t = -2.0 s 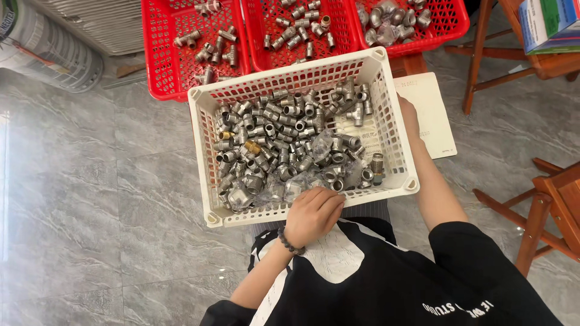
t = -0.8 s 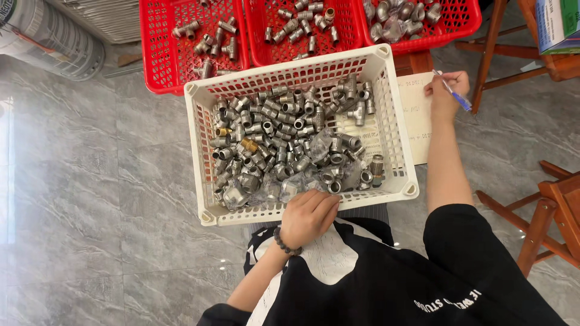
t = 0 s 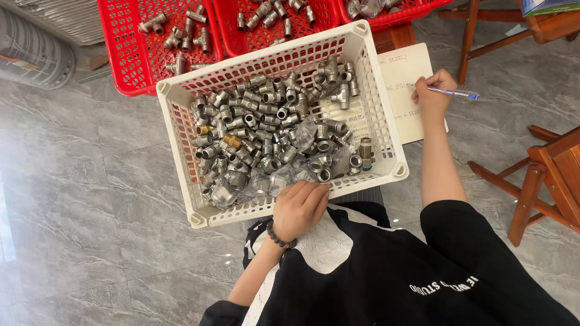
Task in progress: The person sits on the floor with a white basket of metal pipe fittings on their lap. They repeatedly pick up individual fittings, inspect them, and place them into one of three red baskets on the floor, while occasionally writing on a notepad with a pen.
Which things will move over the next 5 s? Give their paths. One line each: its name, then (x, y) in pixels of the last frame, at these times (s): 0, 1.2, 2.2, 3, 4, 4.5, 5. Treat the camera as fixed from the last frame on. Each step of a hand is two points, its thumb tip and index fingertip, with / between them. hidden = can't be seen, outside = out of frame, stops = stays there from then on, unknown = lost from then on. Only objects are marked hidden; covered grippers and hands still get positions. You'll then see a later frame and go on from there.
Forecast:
silver metal tee pipe fitting: (334, 127) (334, 127) hidden (282, 80) (277, 87) (283, 101) (278, 92)
left hand: (326, 191)/(329, 187) (329, 192)/(329, 188) (328, 193)/(330, 190) (272, 93)/(267, 73) (270, 94)/(261, 78) (285, 106)/(276, 86) (272, 99)/(264, 82)
right hand: (420, 76)/(424, 83) (386, 79)/(380, 74) (343, 122)/(342, 118) (293, 73)/(283, 69) (289, 92)/(285, 69) (284, 105)/(276, 89) (290, 91)/(288, 70)

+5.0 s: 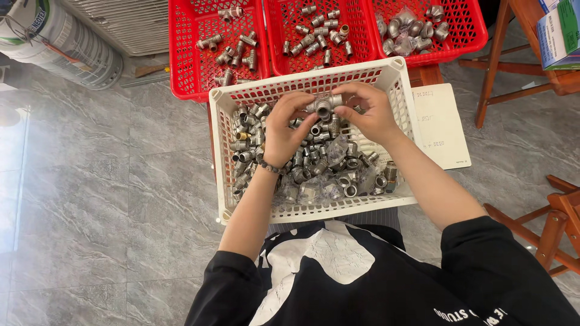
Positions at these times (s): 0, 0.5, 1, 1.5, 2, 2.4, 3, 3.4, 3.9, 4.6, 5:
blue and clear ballpoint pen: hidden hidden hidden hidden hidden hidden hidden hidden (474, 89) (470, 112) (475, 118)
silver metal tee pipe fitting: (324, 106) (325, 112) (315, 116) (319, 100) (228, 54) (226, 64) (221, 79) stops
left hand: (316, 112)/(312, 97) (317, 120)/(319, 100) (299, 99)/(309, 93) (306, 105)/(307, 98) (235, 55)/(224, 60) (230, 56)/(226, 52) (376, 217)/(375, 207) (373, 214)/(373, 210) (372, 213)/(371, 209) (367, 209)/(368, 205) (367, 209)/(368, 204)
right hand: (333, 108)/(332, 90) (327, 123)/(331, 106) (322, 115)/(324, 108) (333, 98)/(331, 101) (321, 106)/(318, 111) (325, 107)/(322, 108) (444, 53)/(439, 55) (423, 118)/(415, 116) (481, 86)/(489, 68) (447, 94)/(449, 93) (444, 97)/(450, 106)

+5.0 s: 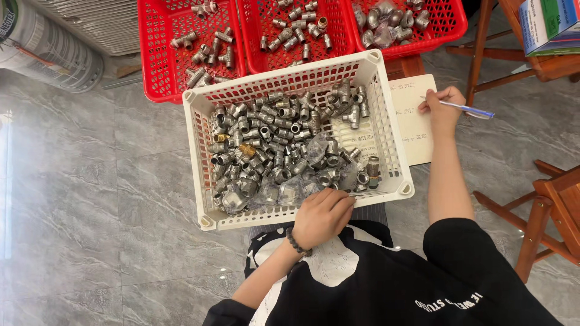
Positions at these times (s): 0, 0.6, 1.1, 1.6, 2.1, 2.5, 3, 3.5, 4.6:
blue and clear ballpoint pen: (460, 108) (457, 117) (452, 117) (451, 118) (447, 122) hidden hidden hidden hidden
silver metal tee pipe fitting: (353, 117) (353, 117) (353, 117) (353, 117) (353, 117) (353, 117) (353, 117) hidden (316, 101)
left hand: (352, 206)/(353, 201) (353, 206)/(355, 201) (353, 206)/(355, 202) (352, 206)/(355, 201) (354, 205)/(356, 200) (355, 204)/(357, 200) (357, 205)/(356, 201) (355, 206)/(358, 200) (299, 116)/(301, 106)
right hand: (429, 87)/(435, 96) (428, 103)/(431, 110) (425, 102)/(428, 110) (427, 108)/(429, 113) (422, 98)/(428, 103) (393, 101)/(390, 94) (410, 68)/(401, 66) (362, 130)/(352, 115) (331, 120)/(321, 99)

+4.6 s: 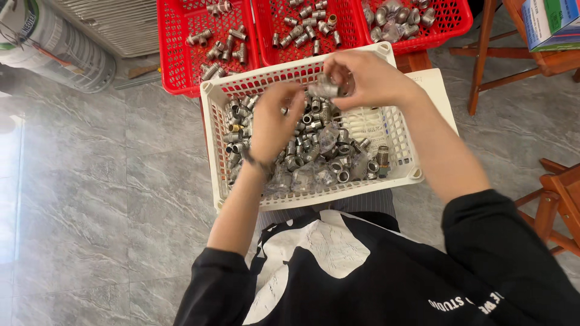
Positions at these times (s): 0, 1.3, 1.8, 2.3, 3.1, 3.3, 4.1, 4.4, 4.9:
silver metal tee pipe fitting: (324, 89) (310, 86) (303, 82) (315, 101) (305, 108) (307, 95) (310, 90) (286, 71) (212, 52)
left hand: (307, 101)/(309, 92) (298, 91)/(294, 77) (295, 86)/(290, 76) (319, 109)/(311, 91) (308, 111)/(307, 96) (304, 103)/(298, 87) (306, 103)/(298, 88) (285, 83)/(276, 71) (214, 49)/(203, 53)
right hand: (338, 106)/(328, 86) (319, 92)/(325, 74) (310, 96)/(314, 78) (305, 112)/(309, 93) (302, 115)/(301, 98) (314, 103)/(315, 83) (317, 91)/(318, 75) (310, 92)/(312, 63) (316, 71)/(313, 67)

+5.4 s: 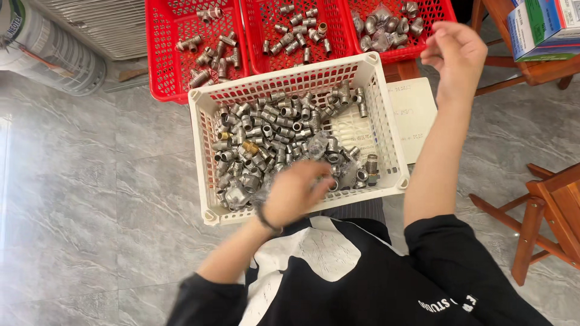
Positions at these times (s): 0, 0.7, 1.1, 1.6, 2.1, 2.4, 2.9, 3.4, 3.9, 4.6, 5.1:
blue and clear ballpoint pen: hidden hidden (428, 99) (453, 99) (443, 94) (443, 93) (442, 98) (436, 97) (433, 96) (437, 97) (437, 96)
left hand: (328, 171)/(328, 162) (346, 199)/(347, 196) (345, 200)/(346, 198) stops
right hand: (436, 32)/(432, 25) (385, 110)/(379, 106) (425, 101)/(418, 96) (458, 82)/(448, 81) (446, 75)/(427, 81) (456, 77)/(422, 82) (424, 77)/(431, 84) (416, 81)/(420, 86) (413, 80)/(417, 86) (420, 79)/(425, 89) (418, 83)/(423, 91)

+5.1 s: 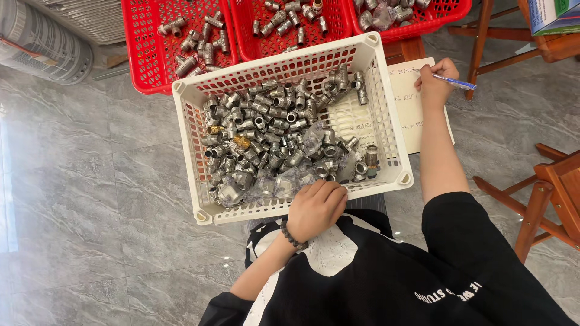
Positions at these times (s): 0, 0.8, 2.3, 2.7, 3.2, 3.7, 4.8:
blue and clear ballpoint pen: (447, 79) (445, 79) (448, 76) (448, 82) (452, 79) (451, 111) (419, 105)
right hand: (425, 64)/(431, 74) (423, 63)/(429, 72) (424, 59)/(427, 64) (423, 54)/(431, 68) (429, 62)/(434, 72) (425, 92)/(428, 99) (410, 89)/(413, 81)

